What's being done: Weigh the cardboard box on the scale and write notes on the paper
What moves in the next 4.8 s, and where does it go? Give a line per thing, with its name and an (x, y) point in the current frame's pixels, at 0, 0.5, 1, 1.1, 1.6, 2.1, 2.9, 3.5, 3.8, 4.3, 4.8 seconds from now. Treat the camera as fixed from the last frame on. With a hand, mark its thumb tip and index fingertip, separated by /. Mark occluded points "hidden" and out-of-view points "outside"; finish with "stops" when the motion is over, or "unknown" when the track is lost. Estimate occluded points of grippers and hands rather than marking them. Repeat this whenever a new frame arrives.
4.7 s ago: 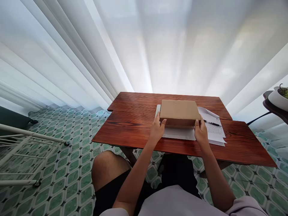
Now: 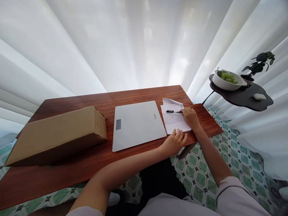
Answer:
black pen: (175, 112) (189, 120) (185, 118) (186, 118) (184, 117) (184, 116) (182, 117) stops
right hand: (181, 112)/(181, 112) (184, 114)/(186, 115) (177, 119)/(180, 122) stops

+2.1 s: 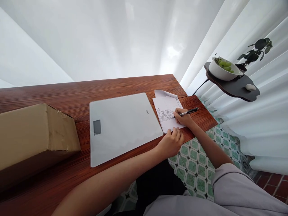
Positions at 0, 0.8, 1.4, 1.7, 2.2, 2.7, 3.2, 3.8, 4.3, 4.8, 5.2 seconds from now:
black pen: (186, 113) (186, 114) (186, 114) (186, 113) (187, 113) (187, 113) (187, 112) (192, 111) (174, 107) (174, 107) (175, 110)
left hand: (181, 143)/(180, 132) (181, 143)/(180, 133) (181, 144)/(180, 133) (180, 144)/(181, 133) (180, 144)/(181, 132) (180, 143)/(181, 132) (180, 143)/(180, 132) (181, 143)/(181, 132) (180, 143)/(180, 132) (181, 141)/(180, 134) (172, 147)/(178, 136)
right hand: (173, 113)/(178, 117) (173, 114)/(178, 118) (173, 113)/(178, 118) (173, 113)/(178, 117) (174, 112)/(178, 117) (174, 113)/(178, 118) (174, 112)/(179, 117) (183, 102)/(183, 106) (179, 107)/(180, 102) (181, 107)/(180, 103) (184, 104)/(181, 105)

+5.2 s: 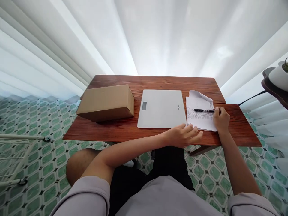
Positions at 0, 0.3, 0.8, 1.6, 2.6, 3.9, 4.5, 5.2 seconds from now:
brown cardboard box: (107, 103) (107, 103) (107, 103) (107, 105) (107, 105) (137, 91) (164, 95) (166, 100)
black pen: (205, 111) (202, 112) (194, 116) stops
left hand: (191, 139)/(200, 133) (153, 115)/(161, 104) (65, 101)/(66, 90) (76, 110)/(78, 102) (83, 107)/(82, 101) (114, 104)/(109, 92) (133, 102)/(140, 95) (138, 105)/(145, 99)

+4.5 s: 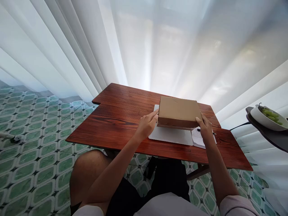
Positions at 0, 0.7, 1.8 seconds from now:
right hand: (197, 117)/(196, 110) (196, 121)/(195, 115) (197, 121)/(195, 117)

